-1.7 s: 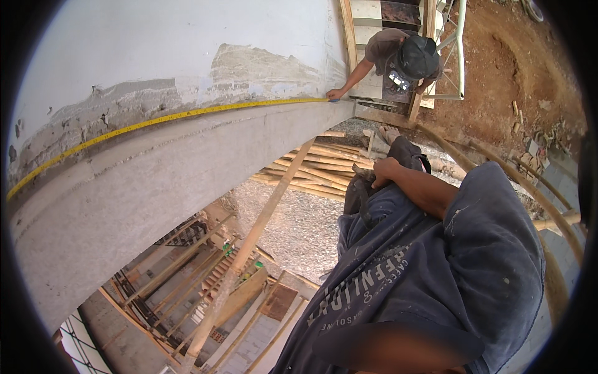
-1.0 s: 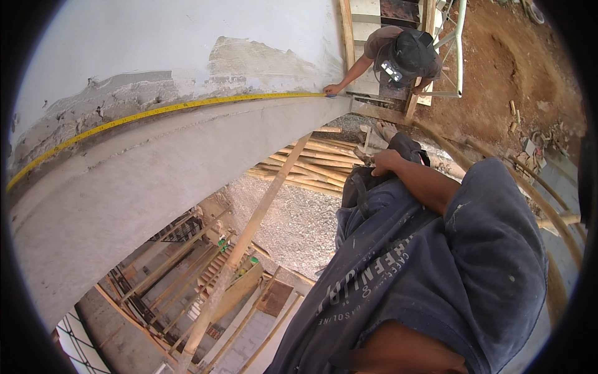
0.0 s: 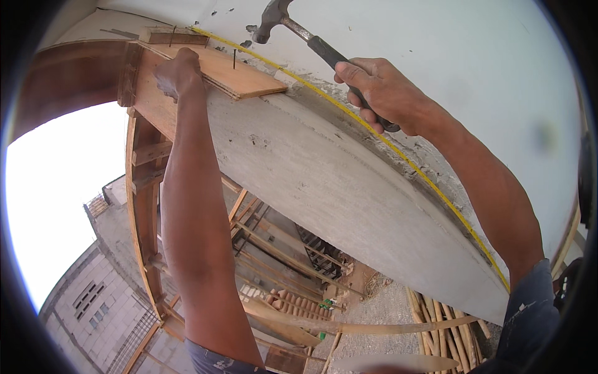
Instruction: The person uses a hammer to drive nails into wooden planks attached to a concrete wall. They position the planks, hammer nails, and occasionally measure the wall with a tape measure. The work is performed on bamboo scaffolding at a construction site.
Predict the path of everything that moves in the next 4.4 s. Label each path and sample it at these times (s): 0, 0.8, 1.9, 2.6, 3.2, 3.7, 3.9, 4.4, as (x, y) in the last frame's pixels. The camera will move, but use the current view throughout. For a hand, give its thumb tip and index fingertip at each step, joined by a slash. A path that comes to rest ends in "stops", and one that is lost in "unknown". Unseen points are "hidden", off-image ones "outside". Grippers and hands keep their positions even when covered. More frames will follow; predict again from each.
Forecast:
claw hammer with black grip: (320, 49) (291, 27) (372, 4) outside outside outside outside outside
right hand: (341, 68)/(353, 98) (308, 27)/(323, 49) outside outside outside outside (321, 10)/(336, 30) outside

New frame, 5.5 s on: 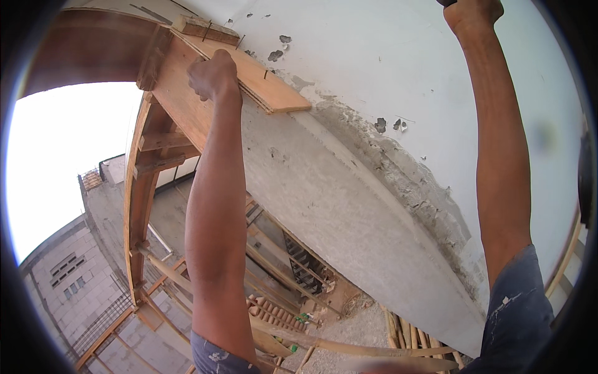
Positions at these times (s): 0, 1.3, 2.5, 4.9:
claw hammer with black grip: (446, 2) (322, 83) (328, 79) hidden
right hand: outside (347, 79)/(361, 97) (361, 81)/(371, 100) unknown

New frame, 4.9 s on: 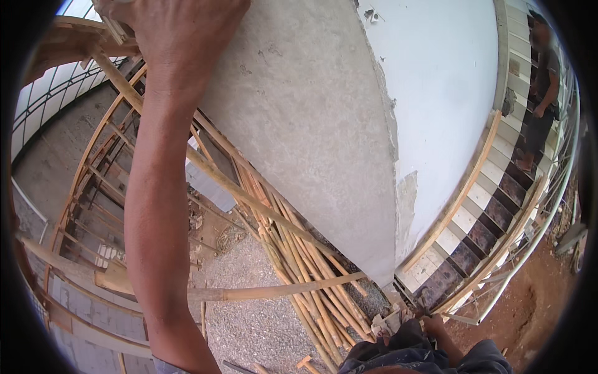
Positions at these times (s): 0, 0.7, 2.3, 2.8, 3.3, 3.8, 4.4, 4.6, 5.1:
claw hammer with black grip: hidden (448, 235) outside hidden hidden hidden hidden hidden hidden
right hand: (425, 319)/(429, 321) (445, 250)/(446, 247) outside unknown

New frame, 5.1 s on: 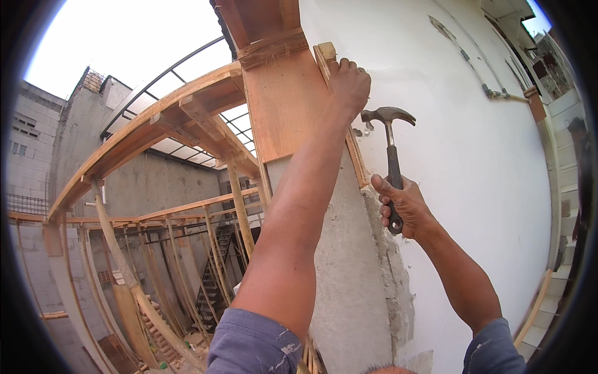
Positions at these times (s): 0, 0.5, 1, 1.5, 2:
left hand: (355, 90)/(354, 85) (337, 75)/(331, 71) (337, 70)/(330, 68) (339, 72)/(339, 65) (340, 74)/(342, 69)
right hand: (373, 173)/(385, 187) (354, 176)/(370, 181) (350, 176)/(368, 176) (349, 179)/(364, 182) (349, 180)/(365, 181)

